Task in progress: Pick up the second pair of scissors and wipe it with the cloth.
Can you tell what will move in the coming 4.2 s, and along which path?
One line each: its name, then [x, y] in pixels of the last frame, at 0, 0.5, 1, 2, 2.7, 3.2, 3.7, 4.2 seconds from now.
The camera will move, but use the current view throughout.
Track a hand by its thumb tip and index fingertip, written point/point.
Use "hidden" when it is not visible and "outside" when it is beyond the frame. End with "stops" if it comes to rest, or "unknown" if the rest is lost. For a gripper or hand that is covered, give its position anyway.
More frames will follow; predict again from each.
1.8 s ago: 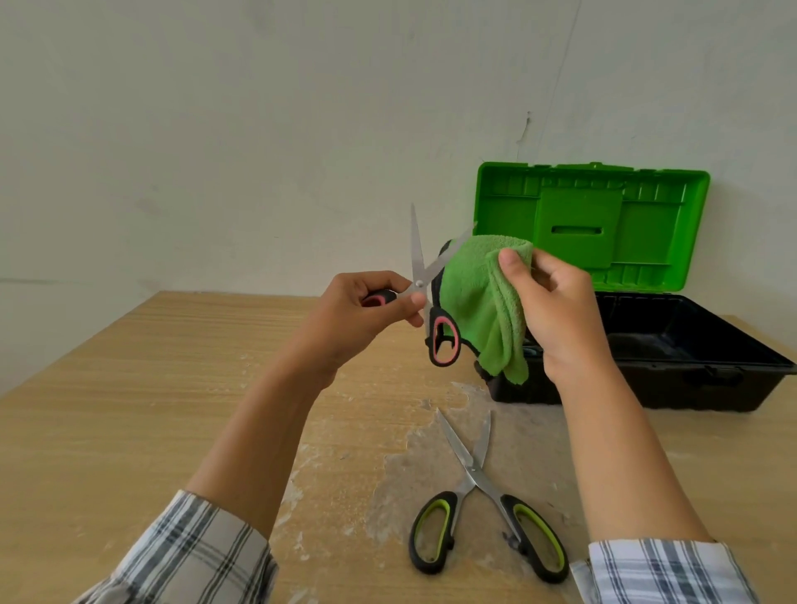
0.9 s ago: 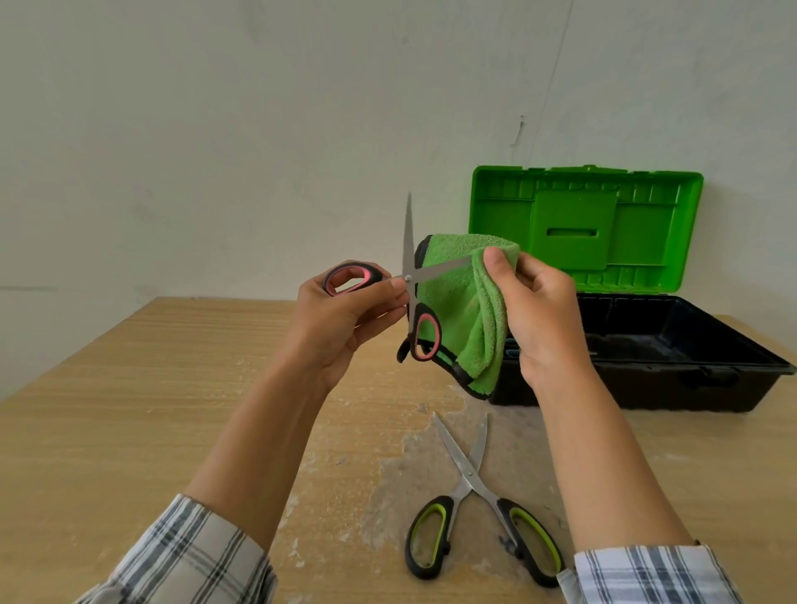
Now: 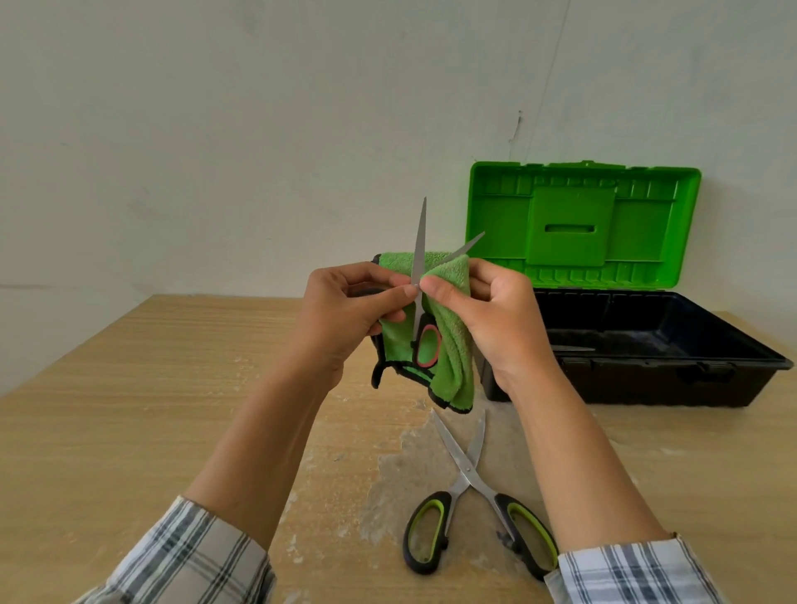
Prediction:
small scissors with black and pink handles: [418, 283] [418, 285] [391, 270] [395, 300] [380, 295] [404, 319] [407, 320] [402, 313]
green cloth with black trim: [443, 330] [453, 320] [450, 330] [471, 324] [508, 340] [458, 346] [431, 358] [451, 355]
left hand: [415, 290]/[408, 288] [412, 293]/[406, 291] [381, 266]/[365, 262] [389, 298]/[376, 271] [375, 294]/[362, 263] [396, 309]/[392, 298] [404, 309]/[400, 302] [393, 301]/[388, 296]
right hand: [423, 279]/[432, 271] [452, 261]/[458, 258] [459, 269]/[461, 263] [477, 265]/[461, 261] [490, 293]/[485, 286] [443, 299]/[428, 298] [411, 316]/[421, 330] [432, 312]/[436, 321]

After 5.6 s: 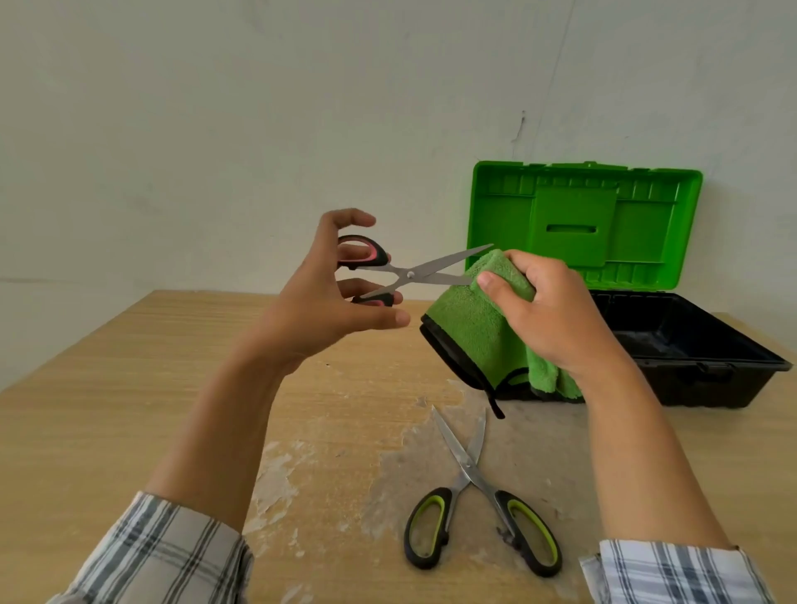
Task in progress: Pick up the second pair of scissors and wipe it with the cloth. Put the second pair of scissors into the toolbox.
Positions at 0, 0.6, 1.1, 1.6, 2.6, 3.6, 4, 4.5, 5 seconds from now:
small scissors with black and pink handles: [410, 275] [407, 274] [434, 279] [516, 295] [573, 339] [570, 348] hidden hidden hidden
large scissors with black and lime handles: [468, 469] [468, 469] [468, 469] [468, 469] [468, 469] [468, 469] [468, 469] [468, 469] [460, 453]
green cloth with black trim: [486, 326] [505, 339] [523, 334] [609, 389] [595, 421] [592, 419] [588, 397] [539, 375] [518, 373]
left hand: [404, 316]/[378, 228] [396, 309]/[380, 245] [419, 311]/[409, 260] [504, 314]/[489, 281] [575, 349]/[556, 326] [575, 343]/[545, 332] [543, 316]/[526, 303] [471, 487]/[431, 456] [421, 464]/[412, 452]
right hand: [481, 273]/[477, 283] [485, 300]/[491, 229] [513, 290]/[519, 243] [585, 355]/[582, 327] [597, 432]/[592, 401] [598, 428]/[594, 396] [577, 389]/[577, 363] [512, 334]/[528, 314] [491, 329]/[510, 325]

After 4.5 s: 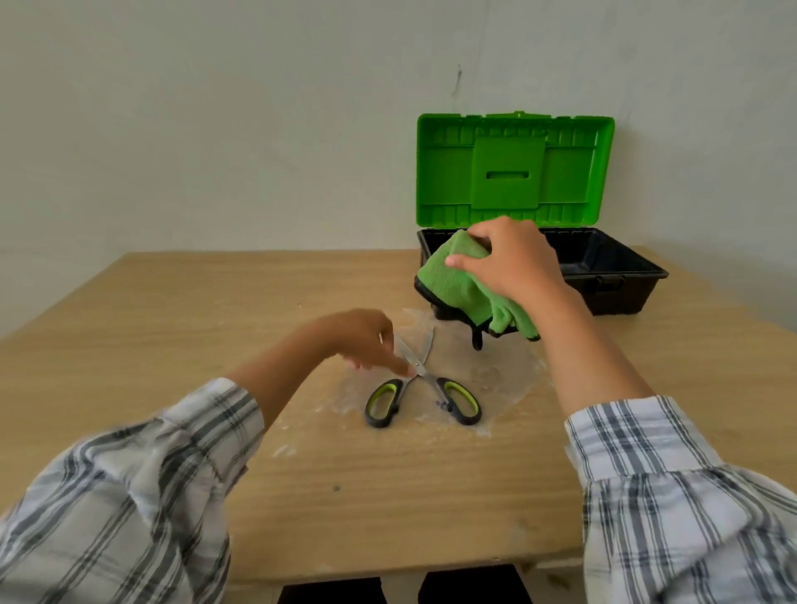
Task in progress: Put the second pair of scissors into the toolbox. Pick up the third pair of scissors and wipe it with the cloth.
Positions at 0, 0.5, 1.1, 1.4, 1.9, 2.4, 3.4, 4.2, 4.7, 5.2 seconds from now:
large scissors with black and lime handles: [420, 370] [411, 357] [350, 217] [353, 193] [375, 195] [369, 201] [347, 204] [356, 209] [365, 213] [343, 205]
green cloth with black trim: [466, 286] [450, 286] [435, 266] [412, 267] [396, 276] [407, 276] [405, 270] [401, 233] [404, 239] [440, 226]
left hand: [416, 373]/[387, 359] [378, 364]/[372, 358] [324, 239]/[325, 229] [328, 215]/[327, 205] [353, 218]/[350, 206] [335, 207]/[323, 202] [347, 211]/[340, 209] [352, 216]/[348, 213] [360, 220]/[356, 215] [338, 210]/[334, 207]
right hand: [443, 254]/[458, 240] [426, 252]/[443, 249] [416, 224]/[434, 237] [399, 213]/[402, 222] [367, 236]/[374, 241] [377, 243]/[384, 244] [381, 229]/[395, 239] [414, 195]/[402, 201] [407, 197]/[405, 205] [459, 181]/[455, 193]

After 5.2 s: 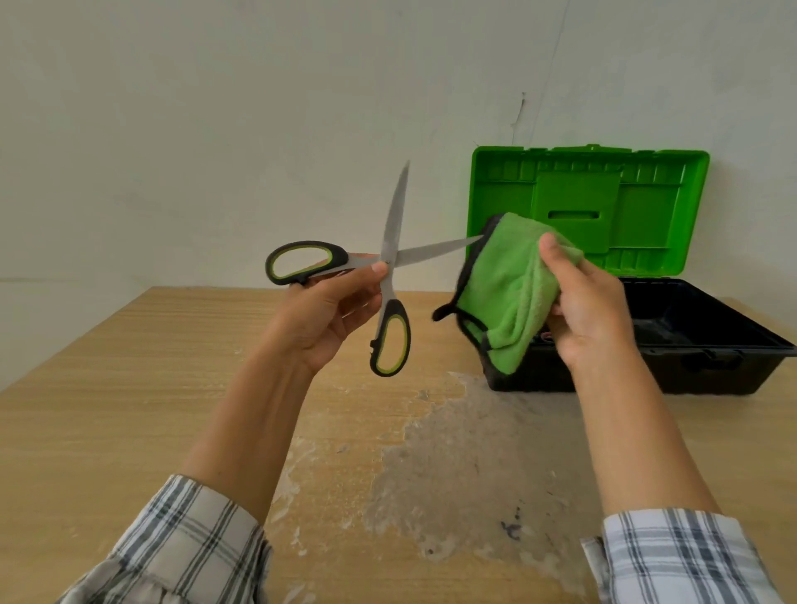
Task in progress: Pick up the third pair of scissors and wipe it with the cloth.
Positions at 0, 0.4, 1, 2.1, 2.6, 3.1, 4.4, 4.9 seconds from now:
large scissors with black and lime handles: [389, 258] [383, 248] [414, 263] [407, 252] [413, 259] [392, 267] [410, 280] [408, 274]
green cloth with black trim: [508, 286] [474, 267] [444, 293] [434, 295] [440, 305] [501, 282] [450, 321] [442, 323]
left hand: [385, 268]/[379, 262] [377, 258]/[371, 251] [411, 274]/[403, 270] [402, 262]/[400, 257] [407, 269]/[403, 264] [387, 274]/[382, 268] [403, 280]/[394, 279] [403, 270]/[389, 273]
right hand: [538, 233]/[530, 246] [515, 247]/[496, 242] [443, 257]/[444, 256] [434, 265]/[427, 255] [435, 262]/[431, 265] [521, 247]/[514, 242] [434, 269]/[430, 265] [430, 277]/[422, 268]

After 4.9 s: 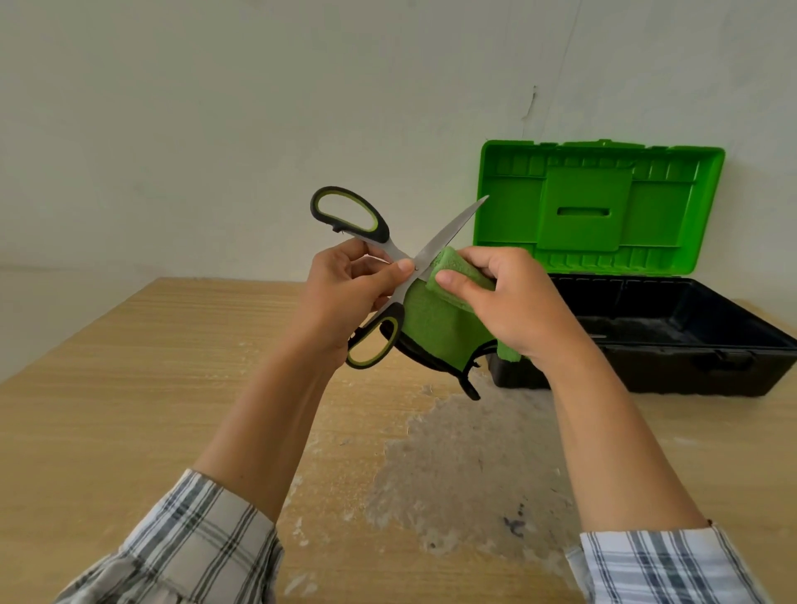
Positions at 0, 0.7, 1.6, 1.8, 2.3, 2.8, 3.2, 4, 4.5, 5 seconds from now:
large scissors with black and lime handles: [415, 266] [415, 265] [424, 270] [424, 272] [424, 271] [419, 268] [427, 269] [400, 264] [392, 295] [396, 311]
green cloth with black trim: [448, 316] [441, 310] [471, 314] [490, 318] [482, 298] [447, 311] [455, 307] [477, 329] [510, 309] [456, 346]
left hand: [410, 262]/[396, 265] [411, 261]/[397, 262] [419, 268]/[403, 263] [418, 269]/[403, 267] [418, 268]/[403, 265] [414, 266]/[398, 261] [421, 269]/[406, 267] [393, 260]/[386, 259] [389, 287]/[387, 293] [400, 303]/[395, 308]
right hand: [438, 270]/[429, 261] [431, 272]/[429, 272] [464, 273]/[462, 279] [483, 283]/[477, 287] [466, 249]/[463, 261] [449, 276]/[442, 254] [440, 266]/[444, 258] [466, 279]/[464, 283] [515, 241]/[498, 242] [441, 297]/[432, 301]

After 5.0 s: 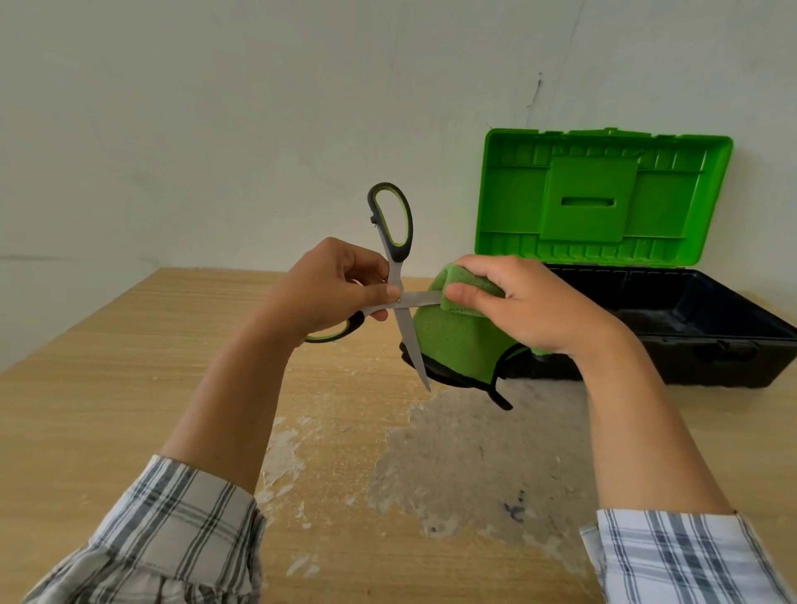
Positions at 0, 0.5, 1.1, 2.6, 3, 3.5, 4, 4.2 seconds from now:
large scissors with black and lime handles: [398, 299] [400, 298] [402, 302] [380, 291] [413, 302] [414, 301] [418, 302] [421, 302]
green cloth with black trim: [458, 334] [482, 330] [518, 309] [534, 306] [450, 325] [443, 336] [446, 333] [452, 333]
left hand: [402, 290]/[397, 295] [404, 289]/[401, 291] [404, 293]/[400, 295] [383, 282]/[377, 281] [416, 295]/[405, 296] stops
right hand: [444, 285]/[435, 289] [464, 284]/[463, 289] [510, 250]/[504, 266] [539, 247]/[531, 255] [434, 269]/[437, 282] [430, 293]/[425, 285] [425, 288]/[432, 291] [436, 289]/[439, 295]

